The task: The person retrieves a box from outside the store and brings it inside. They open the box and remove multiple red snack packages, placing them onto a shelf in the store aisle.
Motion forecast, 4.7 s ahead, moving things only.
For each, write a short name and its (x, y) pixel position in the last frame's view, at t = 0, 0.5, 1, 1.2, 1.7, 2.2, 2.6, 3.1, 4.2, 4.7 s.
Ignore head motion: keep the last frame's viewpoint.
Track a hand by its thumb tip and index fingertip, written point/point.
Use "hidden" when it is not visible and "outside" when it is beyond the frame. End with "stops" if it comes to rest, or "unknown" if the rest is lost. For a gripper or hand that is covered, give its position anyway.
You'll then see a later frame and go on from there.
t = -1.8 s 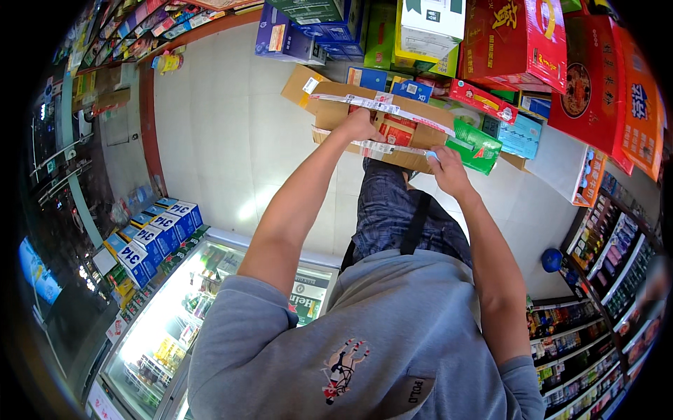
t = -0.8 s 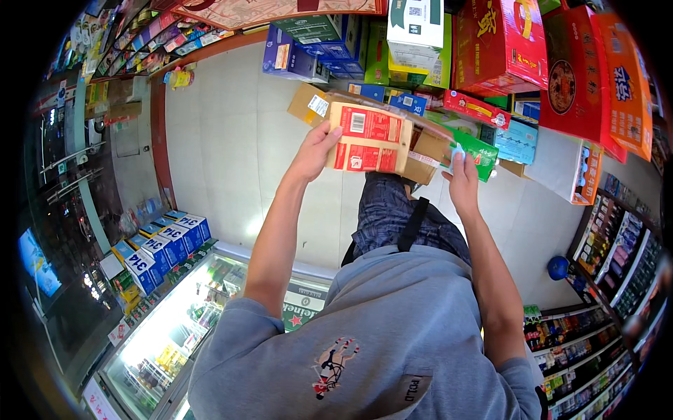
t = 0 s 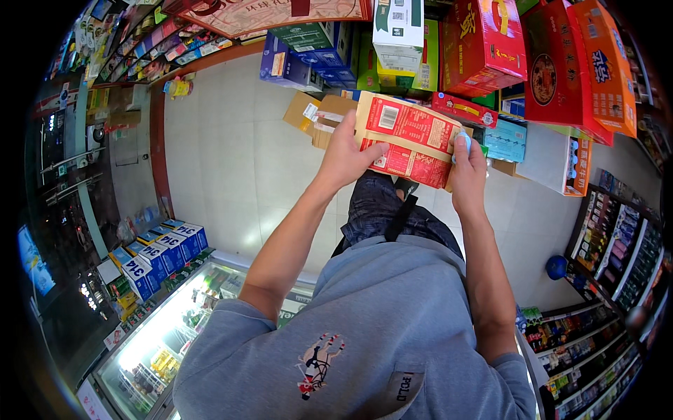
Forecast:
open brown cardboard box: (339, 121) (339, 121) (339, 121) (372, 137) (370, 138) (368, 141) (371, 137) (370, 138) (335, 145) (335, 145)
red and tan snack package: (408, 142) (410, 143) (434, 153) (463, 172) (475, 173) (479, 178) (478, 178) (473, 175) (473, 176) (477, 178)
red and tan snack package: hidden hidden hidden hidden hidden hidden hidden (354, 136) (363, 142) (368, 133)
small light blue box cutter: (464, 141) (469, 139) (470, 170) (495, 191) (509, 198) (514, 203) (514, 203) (510, 197) (509, 200) (512, 203)
left hand: (385, 144)/(375, 117) (384, 128)/(382, 115) (414, 154)/(415, 131) (393, 150)/(390, 150) (346, 139)/(331, 134) (339, 151)/(315, 137) (343, 140)/(322, 140) (320, 136)/(313, 142) (350, 139)/(344, 122) (355, 145)/(358, 128)
right hand: (463, 136)/(451, 139) (468, 133)/(456, 132) (477, 159)/(465, 155) (502, 183)/(492, 180) (518, 191)/(508, 189) (522, 197)/(511, 195) (523, 197)/(512, 194) (518, 192)/(506, 189) (518, 193)/(506, 192) (521, 197)/(509, 195)

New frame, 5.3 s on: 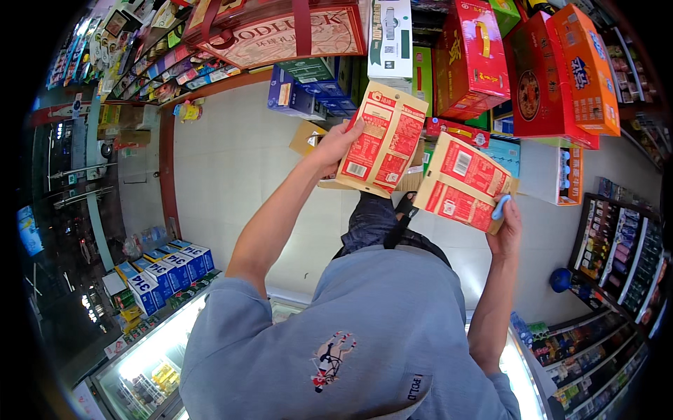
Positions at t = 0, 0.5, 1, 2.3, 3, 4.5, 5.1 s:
red and tan snack package: (464, 184) (450, 155) (375, 163) (202, 213) (142, 95) (148, 37) (147, 35)
red and tan snack package: (383, 140) (405, 157) (368, 164) (202, 208) hidden (151, 33) (151, 31)
small light blue box cutter: (501, 207) (487, 195) (422, 206) (217, 160) (157, 72) (157, 22) (154, 19)
left hand: (362, 119)/(372, 126) (392, 151)/(411, 144) (356, 173)/(360, 155) (185, 224)/(196, 211) (133, 100)/(143, 96) (140, 38)/(146, 29) (141, 33)/(147, 27)
right hand: (511, 201)/(498, 198) (499, 190)/(486, 181) (427, 199)/(415, 195) (213, 159)/(214, 159) (151, 81)/(158, 79) (155, 24)/(157, 24) (152, 22)/(154, 22)

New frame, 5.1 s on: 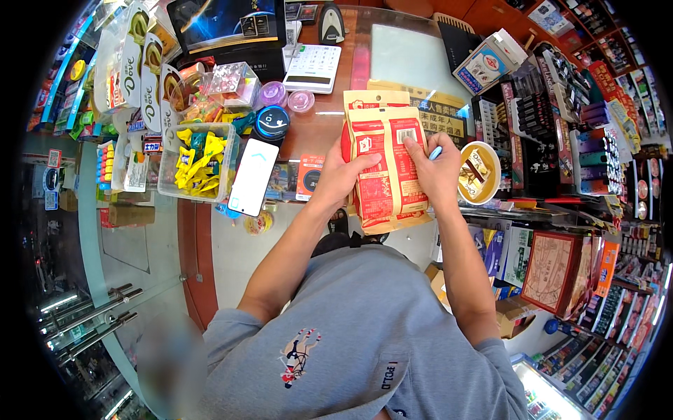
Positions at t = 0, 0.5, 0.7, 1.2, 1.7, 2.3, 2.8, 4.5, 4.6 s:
red and tan snack package: (388, 168) (389, 166) (405, 145) (415, 117) (424, 129) stops
red and tan snack package: (379, 149) (383, 146) (353, 148) (331, 138) (386, 84) (419, 64) (428, 69) (406, 107) (413, 106)
small light blue box cutter: (435, 153) (440, 152) (458, 141) (453, 102) (453, 65) (496, 55) (499, 56) (477, 162) (479, 165)
left hand: (379, 155)/(372, 132) (370, 140)/(372, 131) (342, 136)/(350, 132) (300, 143)/(310, 128) (350, 119)/(348, 90) (380, 112)/(384, 101) (406, 83)/(393, 76) (395, 119)/(384, 103) (405, 116)/(394, 100)
right hand: (408, 141)/(429, 157) (417, 138)/(435, 153) (435, 125)/(448, 142) (433, 86)/(444, 100) (419, 40)/(448, 64) (466, 31)/(486, 49) (467, 30)/(487, 53) (462, 136)/(465, 156) (465, 140)/(466, 159)

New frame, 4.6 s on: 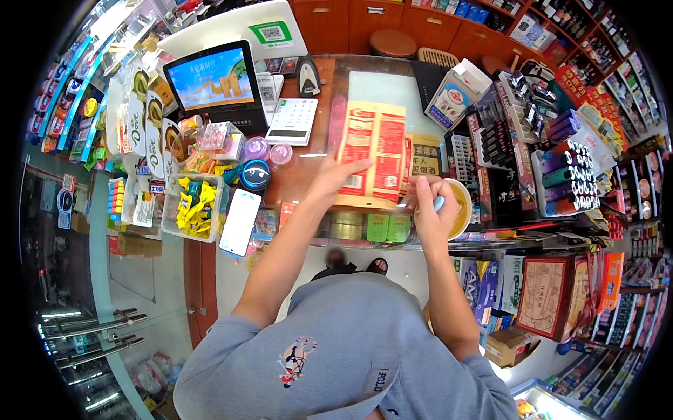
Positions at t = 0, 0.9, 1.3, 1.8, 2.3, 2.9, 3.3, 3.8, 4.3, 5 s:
open brown cardboard box: (509, 345) (509, 345) (509, 345) (509, 345) (509, 345) (514, 342) (509, 337) (554, 356) (585, 356) (595, 366)
red and tan snack package: (371, 154) (423, 139) (431, 142) (431, 142) (431, 142) hidden hidden hidden hidden hidden
small light blue box cutter: (439, 203) (458, 270) (456, 316) (450, 400) outside (507, 412) (528, 400) (545, 396) (561, 390) (566, 389)
left hand: (370, 163)/(363, 148) (424, 157)/(403, 139) (424, 252)/(425, 242) (452, 389)/(449, 389) (474, 396)/(470, 394) (506, 368)/(503, 353) (501, 358)/(492, 357) (562, 361)/(563, 360) (591, 360)/(592, 358) (602, 366)/(603, 363)
right hand: (422, 181)/(425, 198) (451, 247)/(452, 265) (446, 301)/(451, 310) (454, 401)/(449, 396) outside (509, 412)/(506, 410) (530, 399)/(527, 398) (547, 395)/(544, 394) (562, 389)/(561, 388) (566, 389)/(566, 386)

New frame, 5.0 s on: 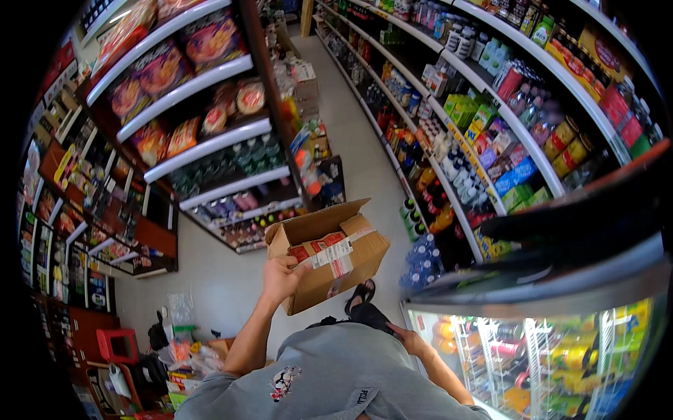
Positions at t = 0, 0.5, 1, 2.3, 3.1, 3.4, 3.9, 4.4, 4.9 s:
open brown cardboard box: (326, 255) (359, 155) (354, 100) (335, 55) (314, 36) (307, 25) (304, 14) (302, 8) (295, 7)
small light blue box cutter: (396, 339) (410, 275) (424, 179) (373, 47) (329, 27) (318, 17) (315, 7) (312, 2) (304, 2)
left hand: (307, 266)/(296, 272) (349, 138)/(341, 143) (343, 81)/(333, 81) (330, 46)/(324, 47) (311, 23)/(307, 23) (304, 14)/(300, 15) (301, 4)/(298, 6) outside outside
right hand: (395, 339)/(388, 331) (404, 276)/(404, 274) (418, 179)/(417, 181) (366, 45)/(366, 48) (326, 26)/(326, 28) (315, 16)/(317, 19) (312, 7)/(315, 8) (310, 1)/(312, 2) (302, 1)/(304, 2)

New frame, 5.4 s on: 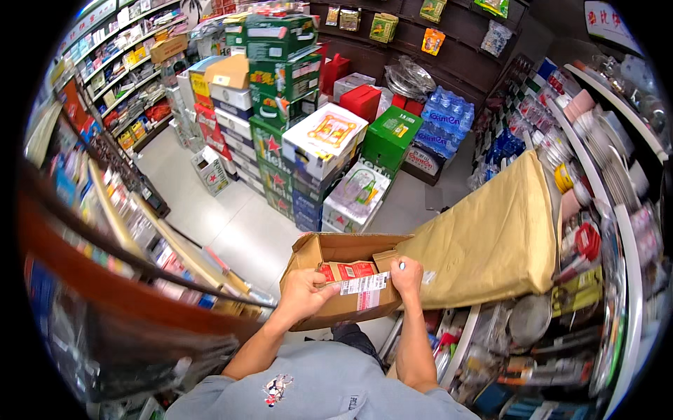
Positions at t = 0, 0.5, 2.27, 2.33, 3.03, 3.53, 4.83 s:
open brown cardboard box: (345, 278) (419, 152) (390, 119) (390, 119) (402, 111) (409, 102) (404, 100)
small light blue box cutter: (402, 266) (458, 158) (428, 105) (424, 102) (419, 89) (423, 82) (435, 77)
left hand: (337, 288)/(324, 291) (409, 152)/(398, 154) (420, 104)/(414, 103) (420, 104)/(414, 103) (436, 109)/(435, 102) (413, 105)/(406, 98) (413, 101)/(404, 95)
right hand: (395, 260)/(399, 266) (453, 150)/(458, 159) (426, 103)/(424, 106) (423, 99)/(422, 103) (420, 88)/(416, 89) (423, 81)/(420, 83) (435, 74)/(431, 76)

